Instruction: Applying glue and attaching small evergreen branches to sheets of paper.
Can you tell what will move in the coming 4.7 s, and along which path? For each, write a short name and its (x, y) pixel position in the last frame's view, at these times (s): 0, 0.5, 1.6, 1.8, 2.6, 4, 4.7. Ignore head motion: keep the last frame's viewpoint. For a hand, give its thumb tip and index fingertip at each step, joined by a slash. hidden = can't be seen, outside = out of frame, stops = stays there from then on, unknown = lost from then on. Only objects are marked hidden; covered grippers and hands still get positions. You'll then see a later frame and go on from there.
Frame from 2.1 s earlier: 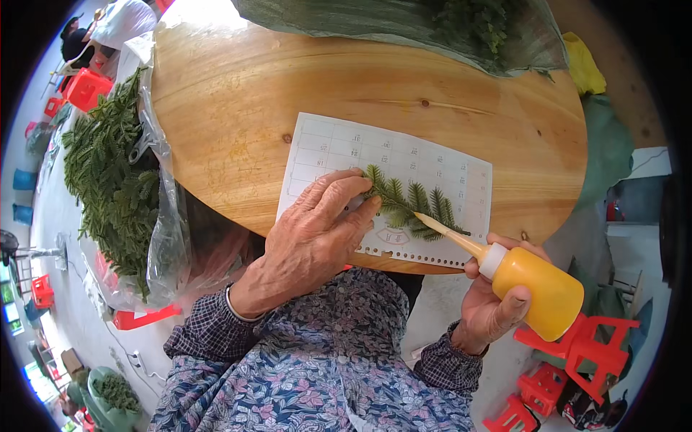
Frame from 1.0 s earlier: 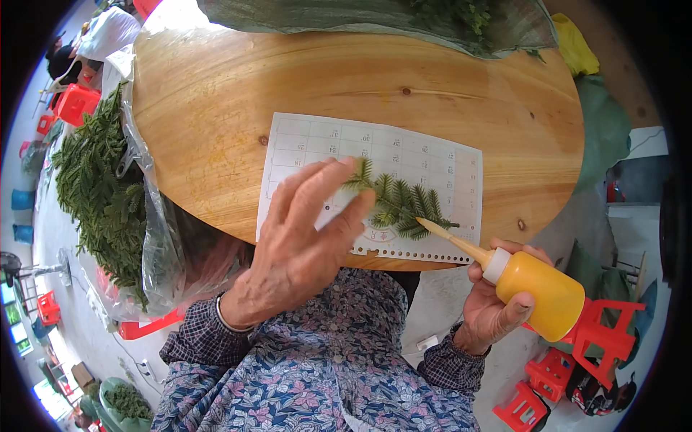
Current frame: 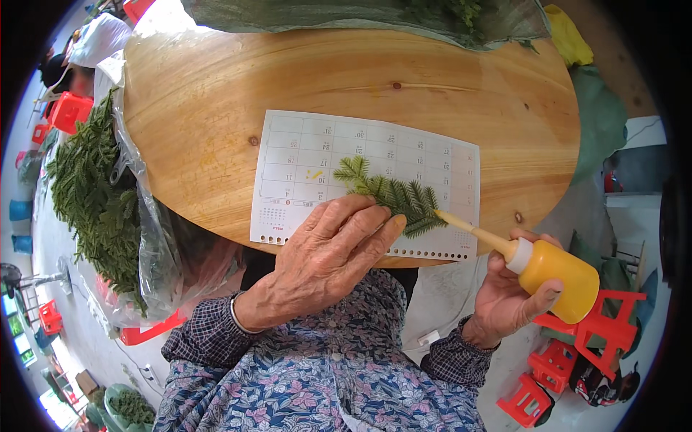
yellow glue squeeze bottle: (550, 276) (546, 272) (562, 260) (570, 259) (573, 267) (570, 262) (565, 264)
evergreen sprig with light green tip: (391, 199) (391, 196) (399, 188) (402, 188) (397, 189) (389, 181) (385, 177)
left hand: (372, 246)/(392, 225) (373, 247)/(392, 221) (383, 238)/(402, 214) (384, 237)/(403, 214) (380, 235)/(398, 213) (368, 228)/(385, 206) (364, 224)/(381, 203)
right hand: (561, 286)/(547, 234) (549, 282)/(540, 221) (563, 267)/(553, 210) (568, 269)/(558, 207) (569, 276)/(564, 214) (569, 268)/(561, 220) (568, 267)/(558, 225)

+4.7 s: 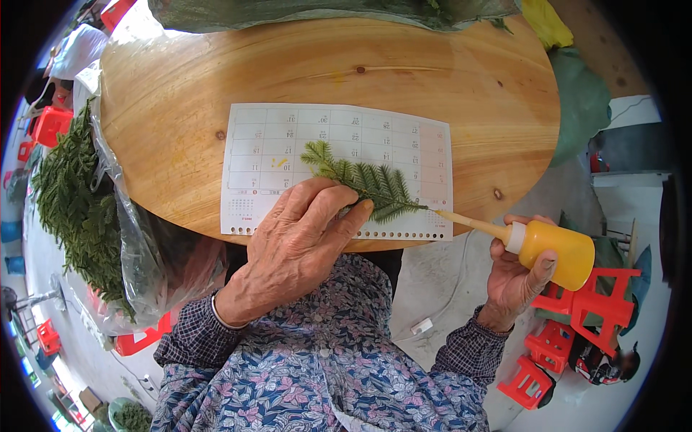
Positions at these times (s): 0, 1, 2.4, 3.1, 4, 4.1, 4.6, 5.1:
yellow glue squeeze bottle: (549, 252) (520, 148) (537, 186) (535, 188) (538, 184) (537, 185) stops
evergreen sprig with light green tip: (363, 183) (155, 49) hidden hidden hidden hidden hidden hidden
broad evergreen sprig: hidden hidden (445, 59) (434, 98) (412, 36) (427, 74) (434, 127) (442, 156)
narrow evergreen sprig: hidden hidden (456, 54) (450, 78) (419, 71) stops
left hand: (346, 231)/(361, 208) (142, 70)/(142, 56) (425, 58)/(437, 49) (418, 91)/(421, 78) (395, 45)/(390, 37) (396, 69)/(392, 62) (439, 175)/(441, 152) (428, 149)/(443, 141)
right hand: (552, 255)/(540, 214) (529, 138)/(509, 132) (544, 186)/(531, 163) (542, 190)/(531, 163) (546, 185)/(529, 159) (546, 184)/(530, 159) (549, 185)/(530, 159) (550, 189)/(529, 160)

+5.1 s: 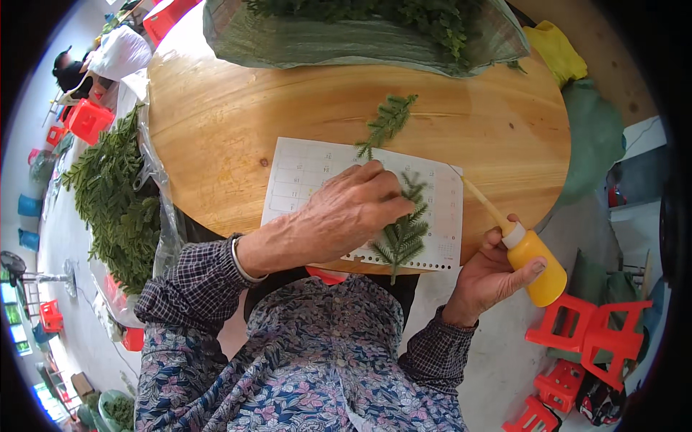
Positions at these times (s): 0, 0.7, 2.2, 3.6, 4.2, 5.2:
yellow glue squeeze bottle: (533, 265) (530, 275) (488, 269) (509, 293) (498, 292) (514, 303)
broad evergreen sprig: (401, 227) (395, 210) (390, 207) hidden (389, 211) (388, 211)
left hand: (384, 218)/(404, 209) (355, 235)/(369, 205) (358, 232)/(367, 206) unknown
right hand: (546, 264)/(524, 226) (542, 289)/(526, 233) (472, 265)/(489, 225) (502, 292)/(509, 249) (490, 291)/(500, 246) (507, 303)/(517, 256)

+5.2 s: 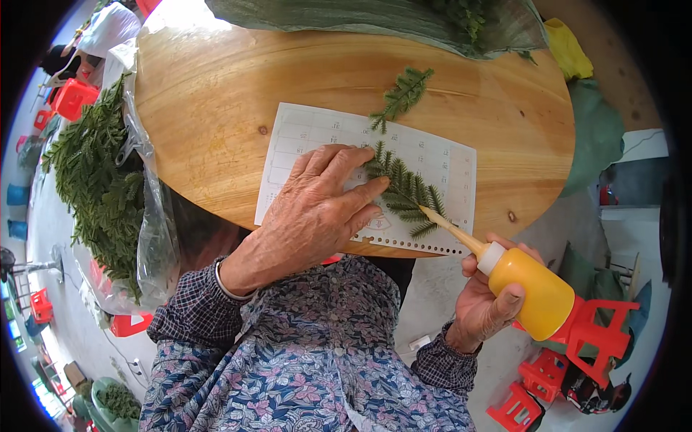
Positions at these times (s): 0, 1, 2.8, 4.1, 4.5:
yellow glue squeeze bottle: (526, 289) (532, 299) (532, 299) (532, 310) (537, 310)
right hand: (522, 288)/(527, 245) (530, 300)/(533, 257) (533, 303)/(531, 262) (535, 314)/(533, 275) (544, 316)/(538, 277)

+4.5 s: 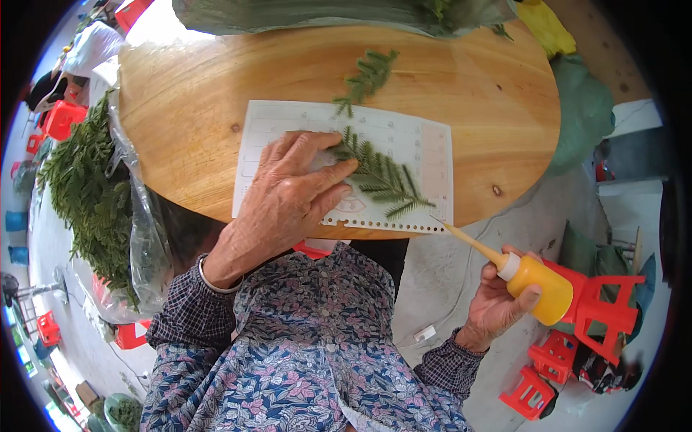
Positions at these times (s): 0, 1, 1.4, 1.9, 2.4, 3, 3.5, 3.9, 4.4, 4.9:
yellow glue squeeze bottle: (535, 286) (537, 204) (513, 195) (515, 197) (527, 202) (521, 197) (523, 201) (529, 213) (491, 182) (486, 177)
narrow evergreen sprig: (367, 80) (367, 80) (367, 80) (385, 90) (370, 140) (363, 114) (371, 112) (359, 145) (363, 148) (366, 148)
left hand: (344, 193)/(355, 170) (45, 179)/(44, 174) (188, 107)/(193, 89) (351, 105)/(357, 90) (322, 159)/(331, 151) (328, 152)/(334, 130) (331, 137)/(335, 127) (325, 167)/(330, 146) (331, 172)/(337, 151) (338, 174)/(342, 151)
right hand: (543, 290)/(533, 253) (535, 197)/(512, 171) (520, 190)/(503, 164) (523, 194)/(509, 167) (542, 212)/(517, 170) (533, 202)/(510, 163) (538, 206)/(515, 167) (541, 218)/(519, 176) (478, 179)/(483, 146) (464, 167)/(475, 140)

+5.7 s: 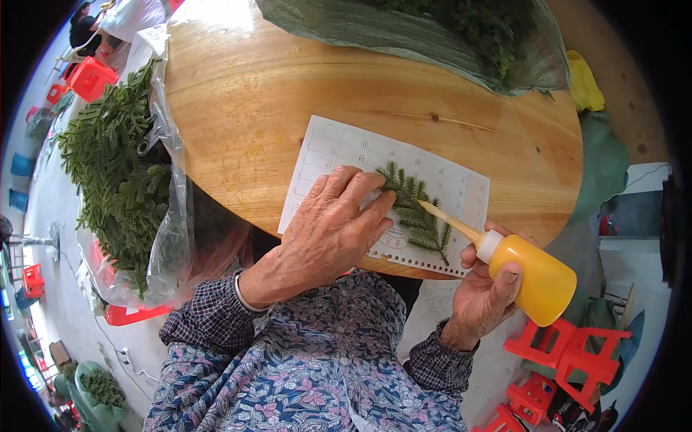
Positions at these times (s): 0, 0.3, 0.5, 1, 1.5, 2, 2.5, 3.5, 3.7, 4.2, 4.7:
yellow glue squeeze bottle: (527, 275) (529, 280) (531, 285) (534, 298) (533, 307) (535, 317) (533, 325) (525, 333) (522, 335) stops
left hand: (377, 219)/(388, 200) (378, 219)/(388, 199) (380, 221)/(388, 200) (379, 219)/(389, 201) (376, 219)/(384, 201) (378, 219)/(385, 201) (376, 219)/(386, 201) (366, 214)/(373, 197) (365, 213)/(371, 196) stops
right hand: (513, 266)/(525, 233) (516, 270)/(529, 237) (517, 275)/(532, 241) (519, 287)/(532, 255) (522, 300)/(533, 266) (525, 311)/(538, 278) (527, 320)/(537, 288) (520, 330)/(528, 297) (518, 332)/(526, 300) (520, 334)/(524, 302) (519, 335)/(521, 304)

